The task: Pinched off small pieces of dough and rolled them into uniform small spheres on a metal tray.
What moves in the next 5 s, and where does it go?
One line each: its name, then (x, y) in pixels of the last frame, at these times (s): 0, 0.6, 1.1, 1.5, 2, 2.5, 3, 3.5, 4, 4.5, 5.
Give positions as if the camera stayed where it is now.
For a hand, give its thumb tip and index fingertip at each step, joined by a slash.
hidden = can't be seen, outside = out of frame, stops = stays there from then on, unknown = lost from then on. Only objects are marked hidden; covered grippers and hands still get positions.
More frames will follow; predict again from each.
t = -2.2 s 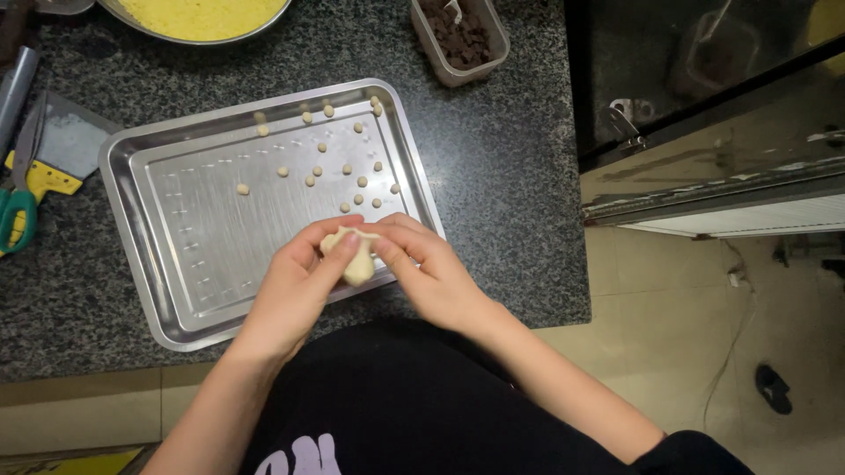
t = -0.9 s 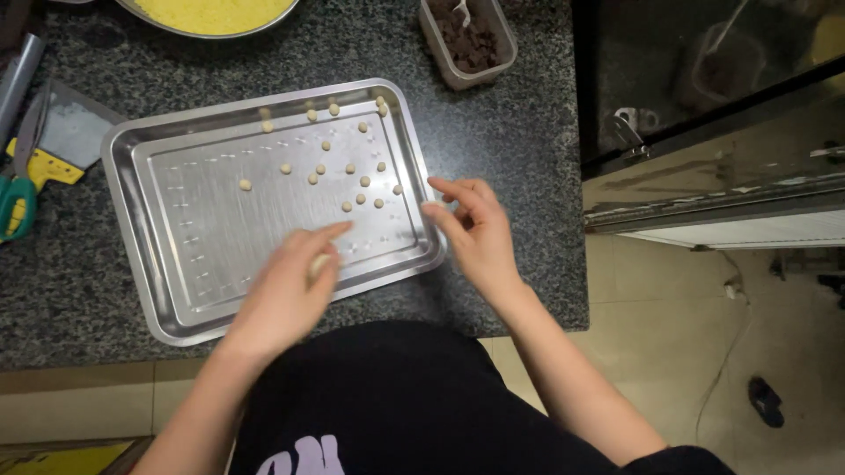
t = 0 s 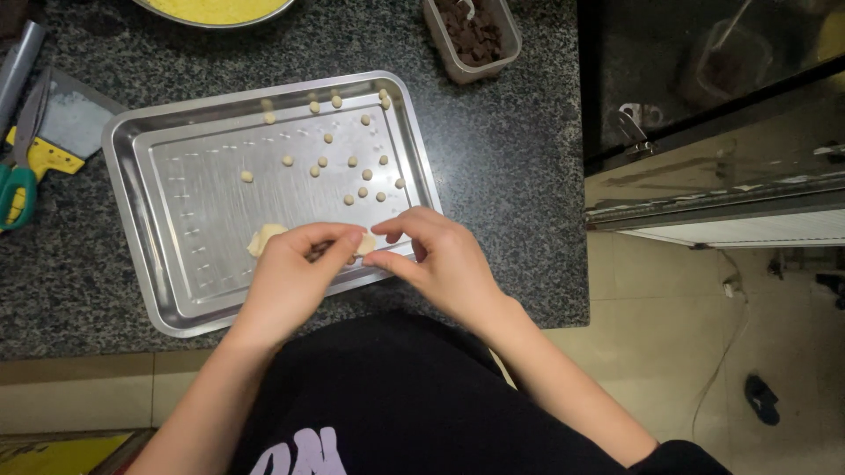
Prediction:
left hand: (355, 243)/(363, 235) (361, 246)/(359, 226) (362, 251)/(356, 219) (363, 241)/(354, 212) (352, 236)/(358, 218) (365, 241)/(361, 221) (348, 237)/(347, 214) (353, 230)/(366, 222) (353, 236)/(357, 225) (352, 230)/(363, 225) (362, 250)/(354, 224)
right hand: (370, 261)/(378, 234) (376, 251)/(368, 228) (376, 247)/(373, 233) (380, 239)/(380, 227) (375, 249)/(369, 231) (382, 237)/(374, 229) (375, 243)/(367, 235) (375, 238)/(374, 230) (374, 244)/(368, 231) (368, 250)/(363, 240) (377, 238)/(365, 240)

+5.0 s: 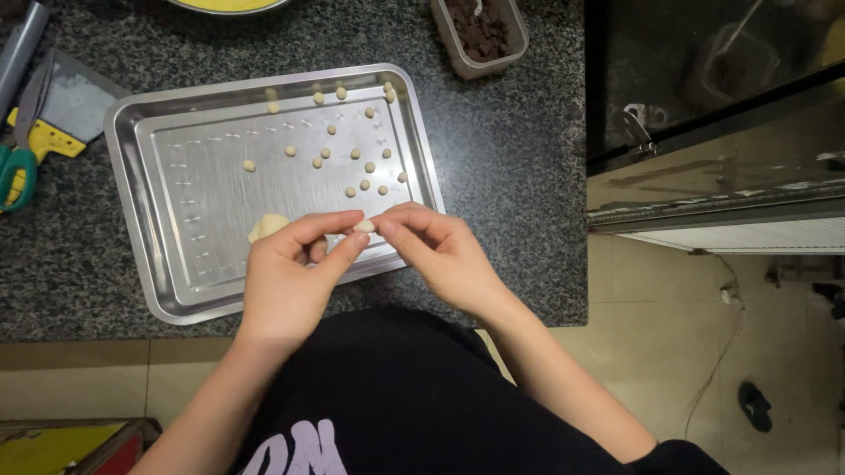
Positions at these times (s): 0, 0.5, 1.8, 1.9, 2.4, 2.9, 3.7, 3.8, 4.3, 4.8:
large dough lump: (268, 228) (268, 228) (268, 228) (268, 228) (268, 228) (268, 228) (273, 230) (274, 230) (276, 230) (342, 225)
small dough ball: (364, 226) (369, 228) (368, 227) (374, 229) (374, 229) (379, 242) (285, 179) (266, 162) (248, 143) (248, 143)
left hand: (366, 243)/(359, 216) (360, 230)/(367, 222) (365, 242)/(375, 228) (375, 247)/(386, 228) (366, 233)/(382, 234) (372, 239)/(390, 237) (295, 202)/(312, 190) (281, 194)/(302, 184) (292, 243)/(270, 212) (331, 231)/(342, 212)
right hand: (381, 231)/(370, 232) (378, 242)/(379, 233) (379, 235)/(368, 207) (385, 230)/(367, 210) (379, 242)/(368, 219) (364, 255)/(367, 230) (373, 243)/(372, 209) (376, 241)/(372, 213) (380, 239)/(372, 221) (371, 248)/(371, 209)

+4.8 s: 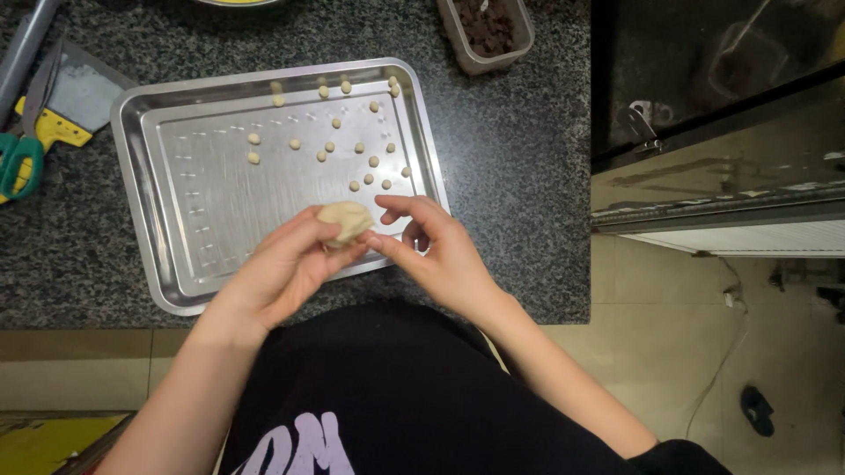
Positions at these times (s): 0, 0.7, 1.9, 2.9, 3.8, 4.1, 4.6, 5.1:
large dough lump: (345, 222) (368, 251) (346, 248) stops
small dough ball: hidden hidden (407, 209) (369, 221) (373, 232) (374, 228) (369, 232) (375, 223)
left hand: (334, 227)/(344, 208) (356, 221)/(387, 224) (345, 244)/(364, 215) (359, 223)/(362, 215) (361, 218)/(358, 207) (358, 218)/(376, 222) (358, 225)/(367, 209) (362, 218)/(373, 217)
right hand: (373, 245)/(374, 205) (367, 256)/(359, 220) (397, 225)/(402, 193) (376, 235)/(373, 203) (381, 233)/(372, 223) (382, 232)/(383, 227) (383, 235)/(375, 231) (384, 228)/(378, 222)

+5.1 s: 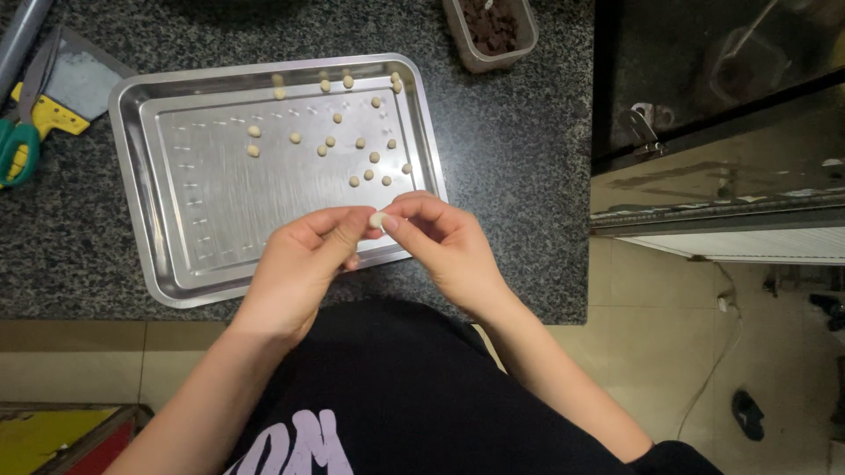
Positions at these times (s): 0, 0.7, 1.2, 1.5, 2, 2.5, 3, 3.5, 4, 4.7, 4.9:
large dough lump: (344, 240) (344, 240) (344, 240) (344, 240) (344, 240) (344, 240) (344, 240) (344, 240) (344, 240) (343, 219) (346, 219)
small dough ball: (376, 219) (370, 216) (371, 216) (372, 216) (347, 204) (378, 215) (376, 223) (331, 182) (289, 143) stops
left hand: (363, 214)/(374, 213) (367, 222)/(364, 212) (359, 219)/(378, 226) (365, 225)/(382, 222) (345, 213)/(360, 210) (360, 233)/(381, 220) (365, 225)/(381, 238) (345, 199)/(363, 231) (312, 180)/(333, 187) (356, 225)/(350, 180) (366, 226)/(366, 175)
right hand: (385, 224)/(379, 218) (381, 228)/(376, 218) (380, 231)/(386, 220) (381, 227)/(382, 222) (375, 232)/(371, 219) (383, 220)/(373, 203) (375, 239)/(369, 212) (371, 247)/(367, 208) (380, 235)/(373, 212) (390, 226)/(382, 206) (376, 240)/(379, 203)

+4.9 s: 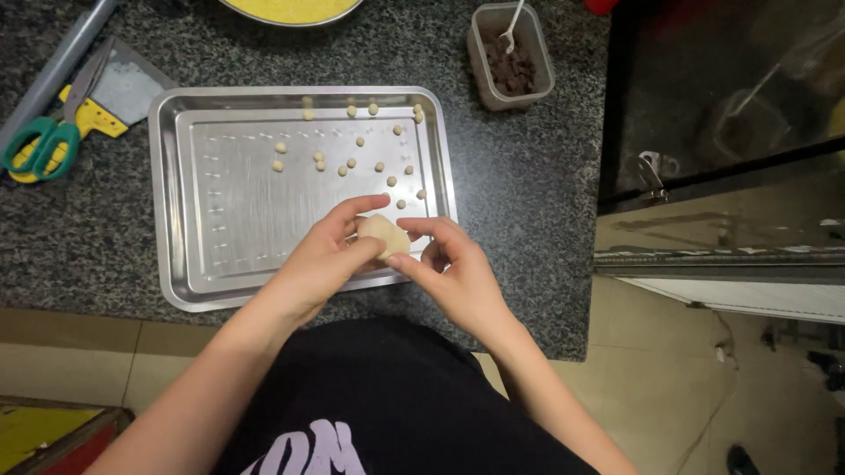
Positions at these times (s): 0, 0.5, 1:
large dough lump: (383, 239) (394, 265) (393, 266)
left hand: (384, 246)/(387, 199) (396, 242)/(409, 247) (401, 238)/(421, 256)
right hand: (393, 261)/(398, 225) (402, 248)/(398, 230) (417, 235)/(402, 232)

